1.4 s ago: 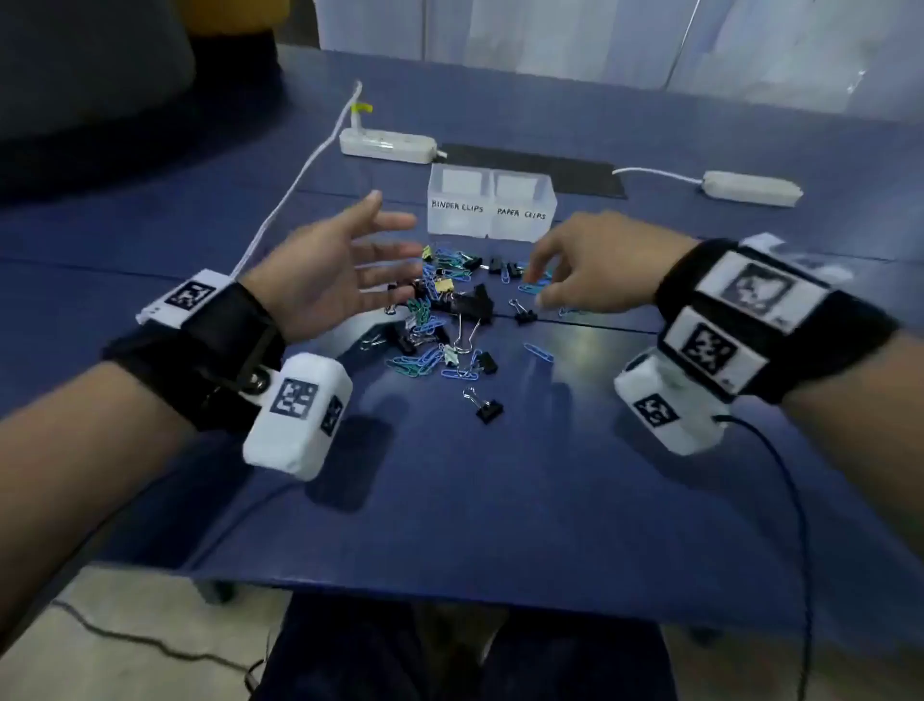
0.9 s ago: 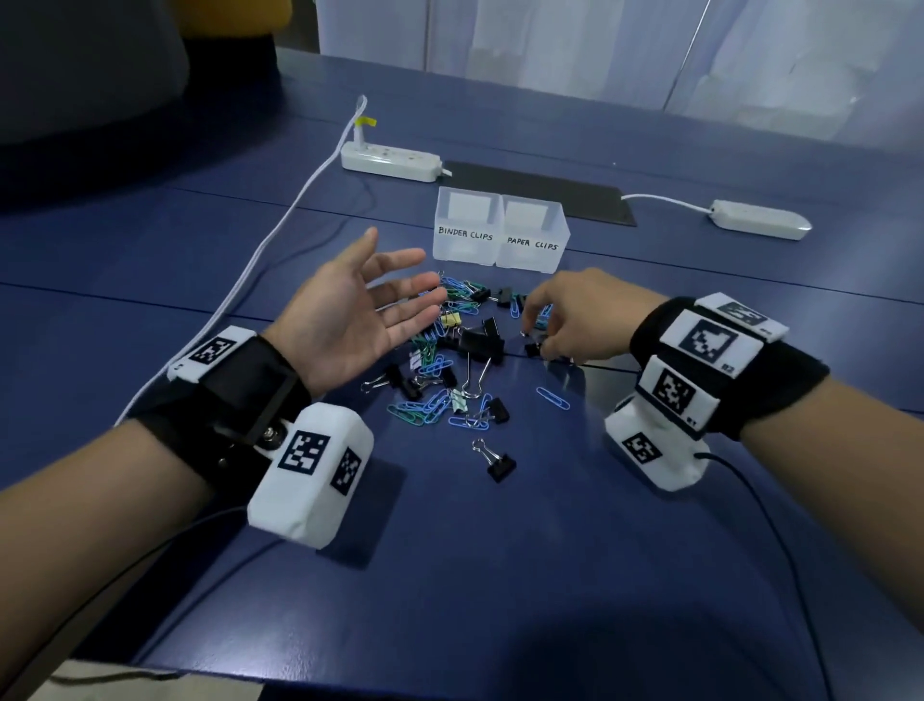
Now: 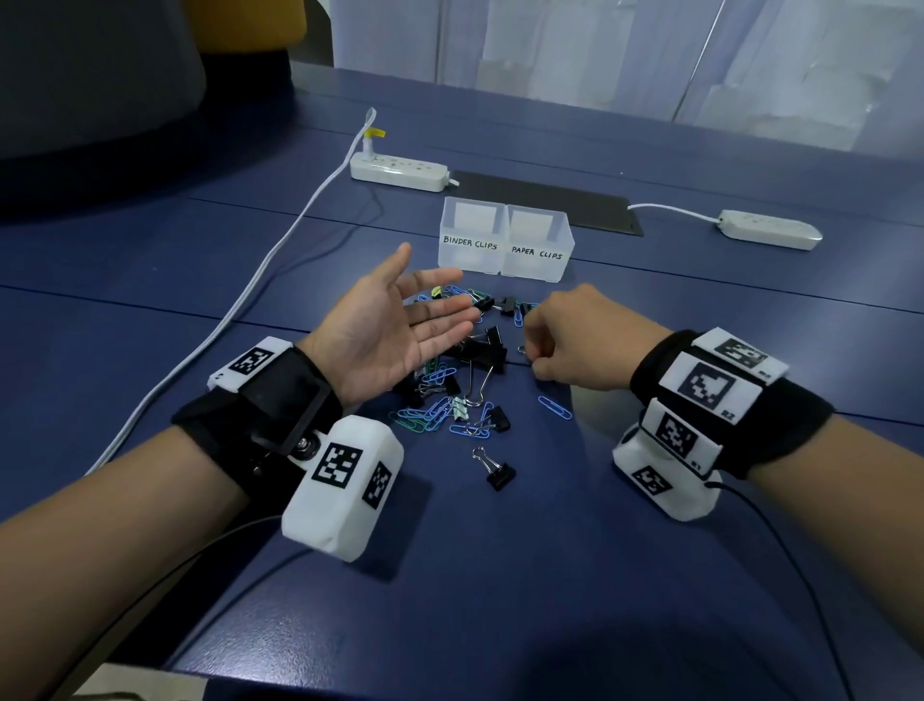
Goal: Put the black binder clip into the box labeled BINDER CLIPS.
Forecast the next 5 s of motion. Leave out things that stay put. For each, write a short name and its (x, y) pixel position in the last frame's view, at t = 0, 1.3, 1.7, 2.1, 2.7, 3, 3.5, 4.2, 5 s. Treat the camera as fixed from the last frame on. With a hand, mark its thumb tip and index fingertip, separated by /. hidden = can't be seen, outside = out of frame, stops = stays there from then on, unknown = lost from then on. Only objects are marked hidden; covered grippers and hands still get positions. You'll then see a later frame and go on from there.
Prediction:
large black binder clip: (485, 353) (484, 352) (496, 315) (435, 279) (400, 296) (396, 293) (383, 291) (403, 293) (389, 271)
small black binder clip: hidden (402, 310) (403, 316) (433, 313) hidden hidden hidden hidden hidden
small black binder clip: hidden hidden hidden (490, 343) (489, 337) (463, 271) hidden hidden hidden
small black binder clip: hidden hidden hidden hidden hidden (497, 312) (508, 308) (482, 263) hidden
left hand: (410, 247)/(466, 277) (398, 254)/(433, 271) (417, 268)/(440, 281) (424, 255)/(471, 278) (388, 269)/(430, 291) (382, 267)/(419, 277) (369, 255)/(405, 272) (394, 250)/(426, 274) (386, 238)/(414, 251)
right hand: (534, 361)/(538, 360) (492, 382)/(454, 340) (500, 343)/(483, 303) (445, 294)/(438, 231) (488, 358)/(481, 335) (463, 291)/(460, 269) (504, 315)/(501, 298) (497, 279)/(498, 266) (474, 264)/(469, 246)

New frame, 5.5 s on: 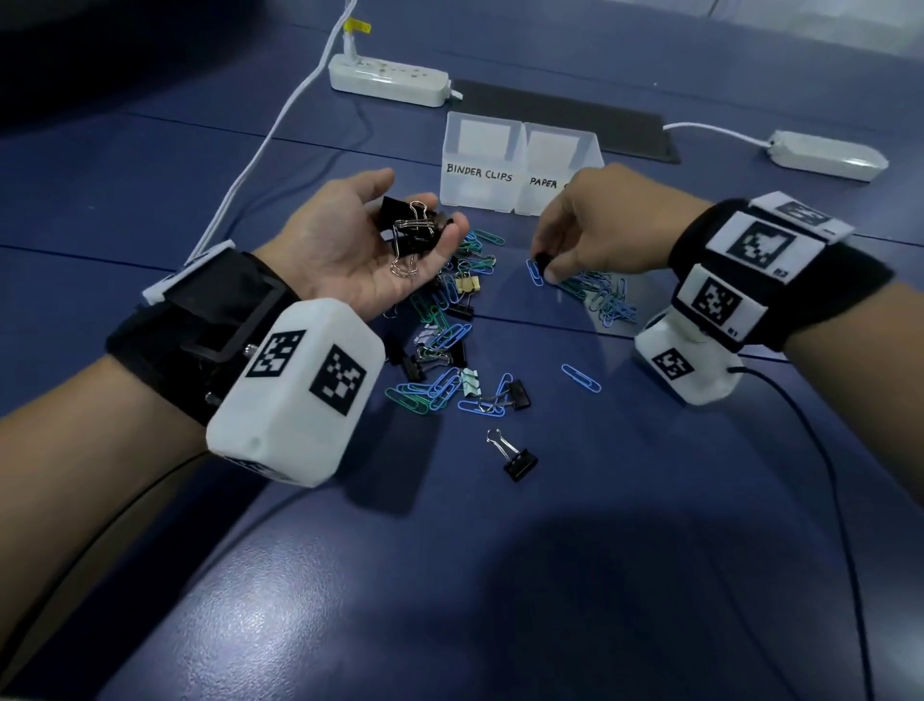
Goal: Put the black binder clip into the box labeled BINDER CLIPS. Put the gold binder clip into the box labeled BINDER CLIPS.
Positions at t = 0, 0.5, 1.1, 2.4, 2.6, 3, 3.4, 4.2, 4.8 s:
large black binder clip: (409, 224) (381, 233) (306, 216) (526, 82) (520, 72) (498, 145) (495, 163) hidden hidden
gold binder clip: (466, 285) (466, 285) (466, 285) (466, 285) (466, 285) (466, 285) (466, 285) (466, 285) (488, 274)
left hand: (400, 172)/(439, 195) (375, 170)/(410, 182) (286, 160)/(322, 187) (529, 100)/(515, 107) (517, 96)/(509, 102) (488, 165)/(494, 175) (495, 199)/(502, 197) (511, 121)/(485, 125) (386, 136)/(409, 169)
right hand: (544, 281)/(535, 265) (369, 199)/(366, 188) (404, 224)/(395, 216) (587, 235)/(581, 232) (590, 240)/(584, 238) (611, 250)/(605, 249) (591, 276)/(588, 276) (503, 272)/(490, 256) (487, 267)/(484, 268)

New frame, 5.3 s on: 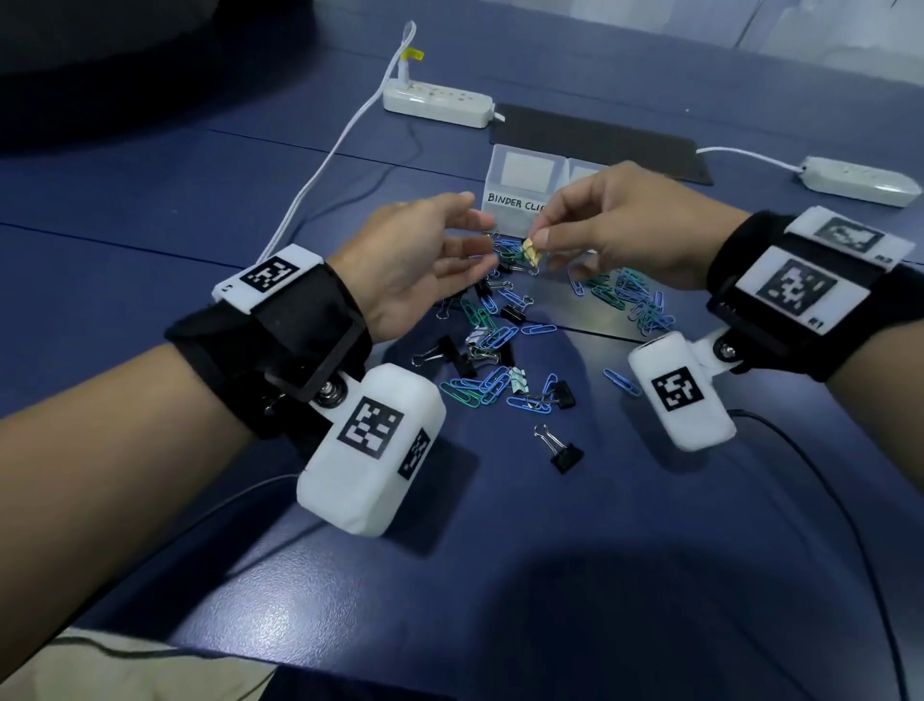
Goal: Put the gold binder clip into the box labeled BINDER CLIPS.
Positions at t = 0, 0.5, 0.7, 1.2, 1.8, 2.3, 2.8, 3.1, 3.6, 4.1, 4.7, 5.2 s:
gold binder clip: (530, 253) (500, 266) (509, 268) (530, 223) (544, 258) (440, 274) (340, 289) (348, 299) (374, 296) (385, 295) (391, 296) (355, 276)
black binder clip: (443, 348) (443, 348) (443, 348) (443, 348) (443, 348) (443, 348) (444, 345) (435, 323) (388, 289) (397, 289) (404, 292) (359, 265)
black binder clip: (463, 366) (463, 366) (463, 366) (463, 366) (463, 366) (463, 366) (463, 366) (463, 366) (463, 366) (468, 349) (444, 267) hidden
left hand: (473, 199)/(496, 228) (494, 258)/(519, 268) (502, 255)/(511, 261) (511, 215)/(518, 211) (508, 251)/(511, 231) (448, 198)/(514, 230) (311, 237)/(365, 243) (347, 249)/(378, 259) (364, 249)/(415, 251) (369, 239)/(424, 258) (394, 248)/(430, 263) (347, 234)/(380, 237)
right hand: (529, 245)/(532, 247) (510, 257)/(504, 257) (524, 266)/(519, 266) (535, 203)/(529, 213) (546, 260)/(548, 247) (444, 237)/(461, 227) (438, 370)/(416, 346) (437, 335)/(427, 325) (461, 317)/(457, 296) (475, 350)/(465, 331) (442, 280)/(444, 269) (453, 299)/(408, 280)

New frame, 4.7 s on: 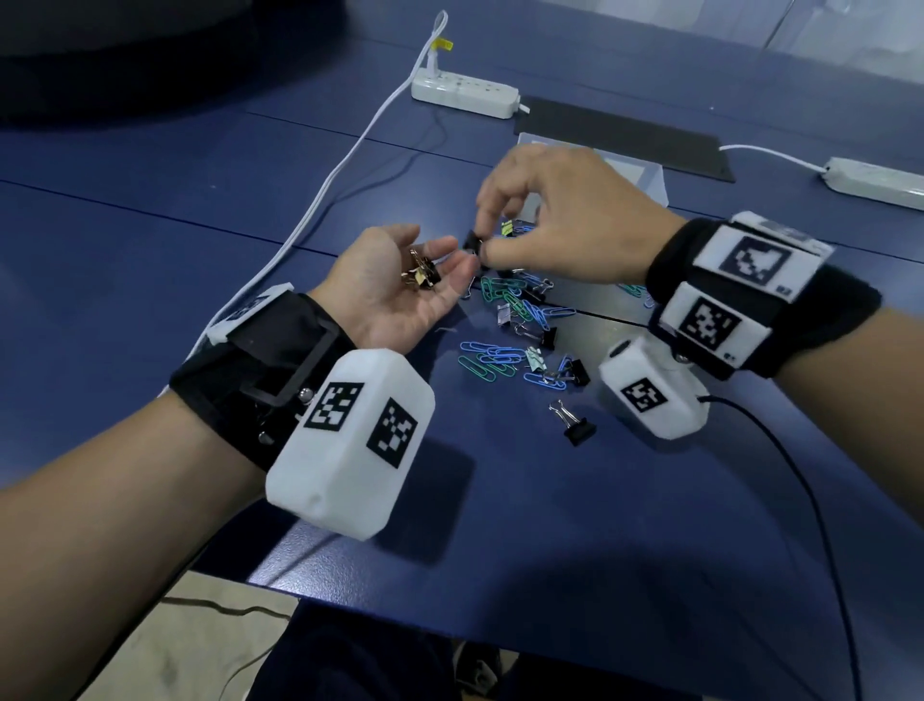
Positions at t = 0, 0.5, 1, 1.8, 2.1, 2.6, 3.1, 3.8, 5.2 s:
gold binder clip: (417, 273) (383, 253) (401, 256) (407, 239) (411, 238) (415, 244) (427, 250) (460, 259) (446, 247)
black binder clip: (429, 270) (387, 243) (407, 248) (418, 235) (422, 234) (423, 237) (437, 241) (468, 251) (455, 239)
black binder clip: (470, 274) (470, 270) (469, 214) hidden hidden hidden hidden hidden hidden
black binder clip: hidden hidden hidden (483, 267) (492, 277) (496, 251) (501, 222) (521, 194) (485, 203)
left hand: (422, 227)/(456, 242) (378, 213)/(409, 216) (404, 211)/(432, 218) (400, 194)/(435, 202) (404, 193)/(441, 203) (408, 198)/(444, 207) (429, 205)/(458, 211) (466, 212)/(495, 227) (450, 202)/(476, 214)
right hand: (469, 255)/(470, 247) (475, 280)/(432, 261) (474, 221)/(459, 209) (489, 265)/(477, 258) (497, 259)/(495, 268) (484, 263)/(480, 257) (505, 231)/(490, 216) (525, 190)/(510, 187) (485, 214)/(486, 210)

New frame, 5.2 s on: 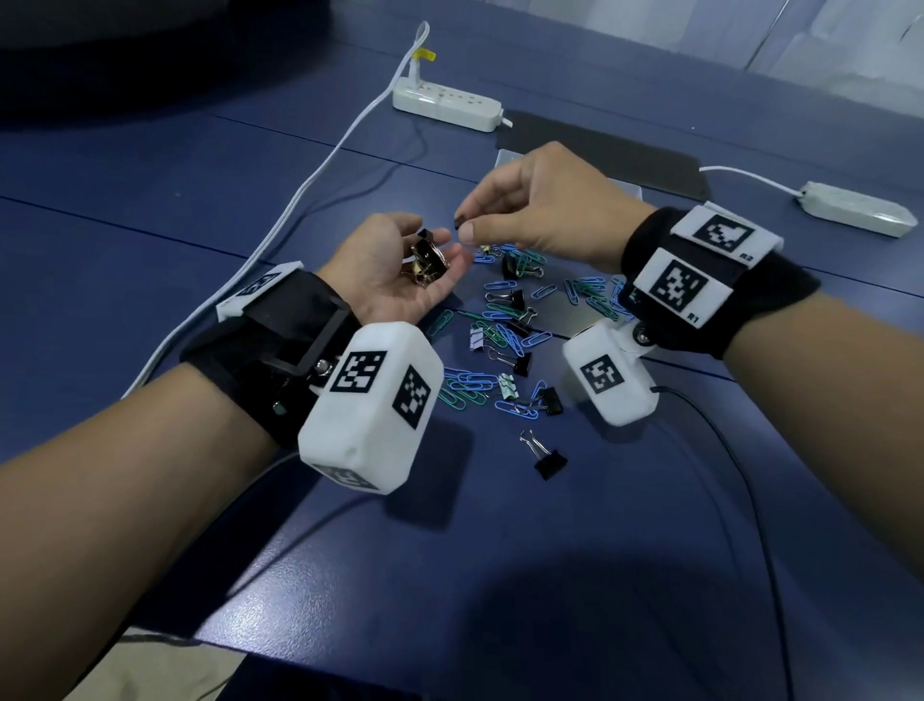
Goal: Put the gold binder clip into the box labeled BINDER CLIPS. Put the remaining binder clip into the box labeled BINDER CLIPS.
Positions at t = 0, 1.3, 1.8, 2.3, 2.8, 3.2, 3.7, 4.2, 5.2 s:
gold binder clip: (420, 266) (469, 261) hidden hidden hidden hidden hidden hidden hidden
black binder clip: (430, 257) (478, 248) (535, 118) hidden hidden hidden hidden hidden hidden
black binder clip: hidden hidden (519, 267) (519, 267) (519, 267) (517, 270) (522, 228) (424, 234) (461, 243)
yellow striped binder clip: hidden hidden hidden hidden (487, 246) (487, 246) hidden hidden (460, 253)
left hand: (425, 220)/(451, 234) (484, 216)/(505, 218) (569, 79)/(558, 103) (554, 202)/(567, 193) (526, 121)/(533, 135) (439, 184)/(455, 194) (465, 206)/(488, 223) (426, 205)/(463, 222) (459, 217)/(499, 232)
right hand: (459, 235)/(462, 230) (480, 239)/(482, 214) (628, 229)/(623, 243) (631, 277)/(628, 288) (537, 257)/(522, 235) (510, 275)/(506, 266) (522, 229)/(515, 234) (489, 206)/(480, 202) (482, 232)/(478, 202)

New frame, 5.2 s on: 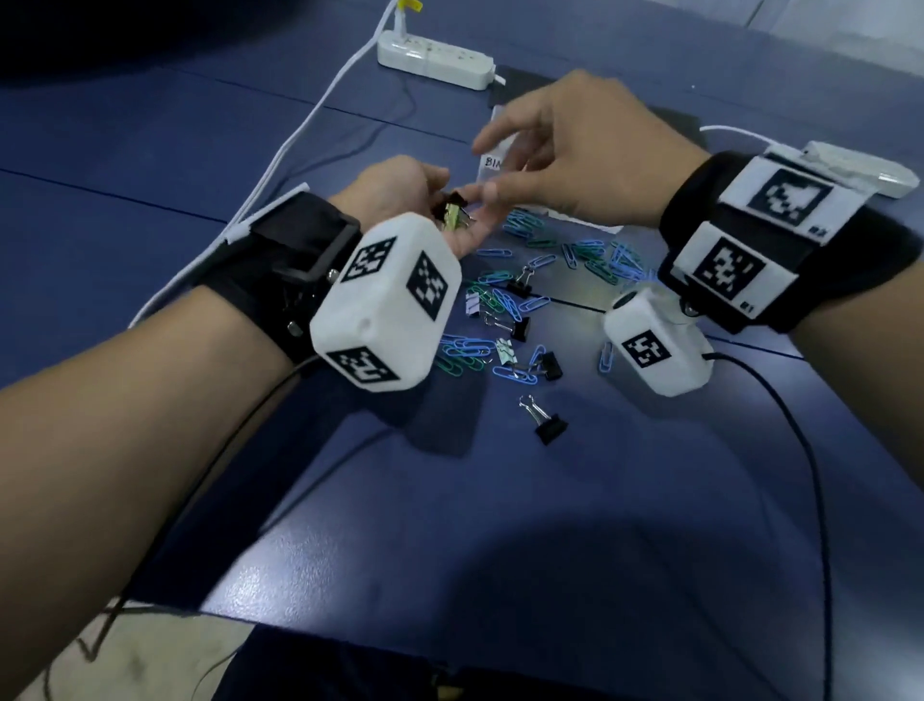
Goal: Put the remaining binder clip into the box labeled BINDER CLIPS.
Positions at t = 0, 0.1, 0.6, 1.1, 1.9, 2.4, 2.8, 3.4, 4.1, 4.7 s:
black binder clip: (452, 204) (442, 205) (438, 220) (462, 246) (398, 240) (463, 256) (470, 256) (500, 262) hidden hidden
yellow striped binder clip: (452, 217) (448, 217) (441, 229) (466, 253) (398, 246) (459, 255) (457, 258) (486, 269) hidden hidden
lavender binder clip: (472, 304) (472, 304) (472, 304) (477, 291) (486, 269) (476, 234) (477, 237) (504, 232) hidden hidden
left hand: (450, 177)/(493, 192) (444, 184)/(478, 193) (444, 180)/(481, 209) (475, 210)/(511, 222) (402, 194)/(433, 220) (468, 215)/(503, 227) (473, 218)/(504, 231) (515, 217)/(548, 221) (552, 130)/(564, 140) unknown
right hand: (475, 190)/(470, 158) (502, 218)/(514, 209) (520, 293)/(521, 288) (475, 222)/(469, 217) (485, 279)/(471, 268) (526, 289)/(528, 276) (550, 393)/(532, 373) (503, 230)/(511, 224) (629, 284)/(629, 294) unknown

